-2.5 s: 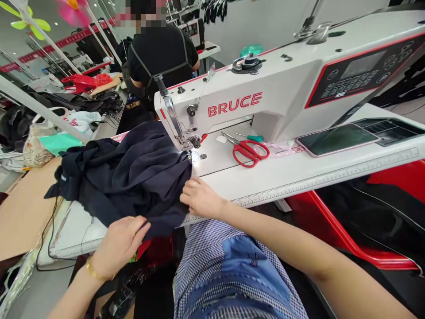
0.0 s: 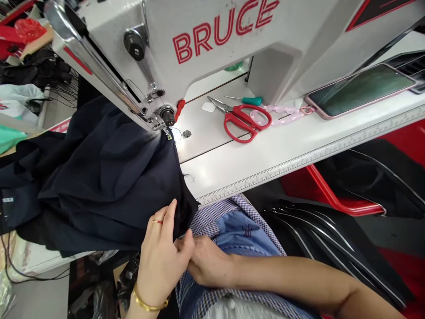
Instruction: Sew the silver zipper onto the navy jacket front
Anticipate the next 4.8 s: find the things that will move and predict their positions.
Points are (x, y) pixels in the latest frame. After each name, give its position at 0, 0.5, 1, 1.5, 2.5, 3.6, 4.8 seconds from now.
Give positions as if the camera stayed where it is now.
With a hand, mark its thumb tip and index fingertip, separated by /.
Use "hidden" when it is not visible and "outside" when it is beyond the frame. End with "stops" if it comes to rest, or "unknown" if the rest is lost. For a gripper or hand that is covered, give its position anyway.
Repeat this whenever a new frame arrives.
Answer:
navy jacket: (106, 182) (113, 181) (112, 173) (114, 175) (110, 173) (116, 177) (103, 179)
left hand: (187, 227)/(178, 198) (160, 212)/(164, 203) (173, 211)/(165, 201) (142, 205)/(131, 191) (150, 215)/(153, 215) (171, 227)/(169, 212) (173, 183)/(178, 169)
right hand: (183, 262)/(176, 265) (182, 230)/(185, 234) (182, 214)/(187, 184) (178, 221)/(177, 223) (171, 216)/(187, 223) (174, 210)/(188, 229) (196, 207)/(194, 209)

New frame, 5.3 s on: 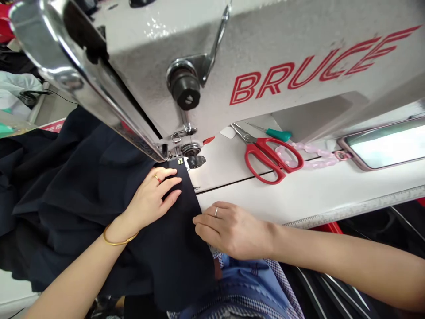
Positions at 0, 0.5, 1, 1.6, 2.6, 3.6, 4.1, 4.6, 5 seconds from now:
navy jacket: (100, 204) (99, 206) (91, 197) (56, 215) (35, 221) (83, 197) (98, 202) stops
left hand: (176, 189)/(181, 179) (181, 204)/(184, 192) (169, 194)/(181, 179) (162, 206)/(174, 187) (123, 160)/(145, 165) unknown
right hand: (202, 230)/(201, 229) (196, 216)/(199, 218) (188, 189)/(190, 191) (191, 197)/(189, 190) (181, 209)/(176, 201) (183, 218)/(187, 207) (192, 197)/(194, 199) (191, 196)/(195, 196) (194, 195)/(197, 199)

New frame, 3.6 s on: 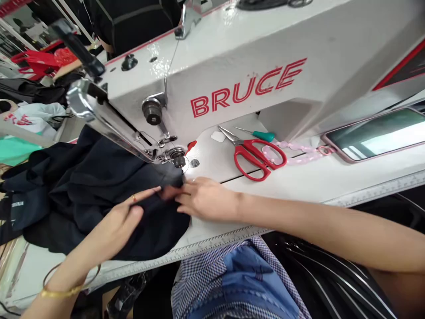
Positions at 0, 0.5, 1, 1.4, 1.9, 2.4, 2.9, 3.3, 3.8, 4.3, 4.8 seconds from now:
navy jacket: (96, 195) (108, 199) (110, 199) (109, 199) (115, 201) (116, 197) (121, 195) stops
right hand: (178, 214)/(183, 205) (186, 196)/(189, 198) (186, 195)/(190, 196) (188, 194)/(192, 198) (186, 194)/(194, 197) (190, 195)/(195, 199) (192, 194)/(197, 199) stops

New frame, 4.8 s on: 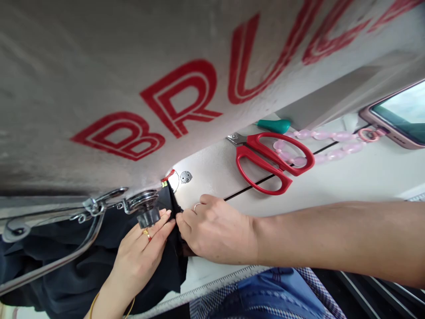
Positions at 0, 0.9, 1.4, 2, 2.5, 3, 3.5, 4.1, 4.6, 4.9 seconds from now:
navy jacket: (76, 270) (48, 279) (50, 255) (37, 255) (4, 285) (9, 280) (22, 273) (32, 265) (32, 269) (36, 266)
left hand: (160, 230)/(175, 221) (170, 229)/(175, 220) (167, 227)/(171, 218) (160, 209)/(164, 195) (144, 220)/(157, 210) (137, 226)/(156, 217) (144, 241)/(167, 210) unknown
right hand: (190, 226)/(194, 231) (180, 227)/(183, 223) (181, 225)/(179, 220) (171, 207)/(169, 196) (159, 209)/(170, 198) (170, 224)/(166, 217) (177, 218)/(168, 225) (181, 238)/(183, 238) (184, 248)/(189, 248) (184, 256)/(183, 250)

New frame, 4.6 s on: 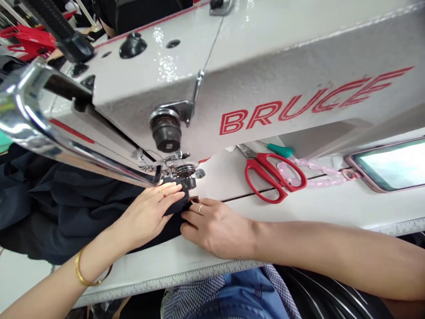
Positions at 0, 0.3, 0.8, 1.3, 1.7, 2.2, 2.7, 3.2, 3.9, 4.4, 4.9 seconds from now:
navy jacket: (73, 206) (73, 205) (72, 205) (76, 202) (67, 194) (66, 191) (130, 184) (64, 198) (70, 195) stops
left hand: (170, 208)/(185, 197) (167, 208)/(178, 199) (171, 210)/(184, 199) (171, 206)/(184, 195) (171, 199)/(183, 189) (180, 200)/(183, 190) (174, 201)/(183, 191) (174, 201)/(180, 196) (167, 186)/(166, 183) (170, 184)/(176, 180) (164, 179)/(167, 185)
right hand: (190, 228)/(193, 231) (188, 235)/(186, 232) (184, 246)/(179, 230) (179, 242)/(184, 232) (188, 170)/(190, 184) (187, 171)/(192, 185) (182, 186)/(193, 191) (187, 182)/(188, 188) (179, 204)/(184, 196) (182, 202)/(185, 193) (182, 197)/(185, 188)

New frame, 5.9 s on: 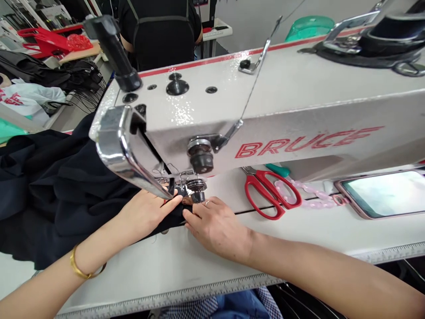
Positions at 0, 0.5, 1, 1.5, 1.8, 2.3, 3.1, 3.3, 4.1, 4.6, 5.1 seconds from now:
navy jacket: (70, 195) (70, 202) (70, 203) (72, 211) (74, 217) (72, 214) (74, 212) (75, 213) (70, 194) (69, 197) (69, 190)
left hand: (164, 206)/(177, 201) (177, 206)/(184, 197) (176, 208)/(180, 204) (173, 210)/(180, 207) (177, 213)/(180, 210) (177, 195)/(177, 200) (174, 202)/(183, 195) (174, 202)/(184, 194) (170, 190)/(171, 194) (169, 198)/(175, 197) (172, 197)/(173, 198)
right hand: (189, 221)/(191, 219) (185, 224)/(185, 220) (184, 225)/(184, 222) (186, 228)/(182, 221) (187, 221)/(186, 212) (187, 213)/(189, 210) (189, 218)/(188, 209) (189, 220)/(189, 211) (186, 214)/(186, 198) (185, 215)/(186, 207) (182, 215)/(186, 208)

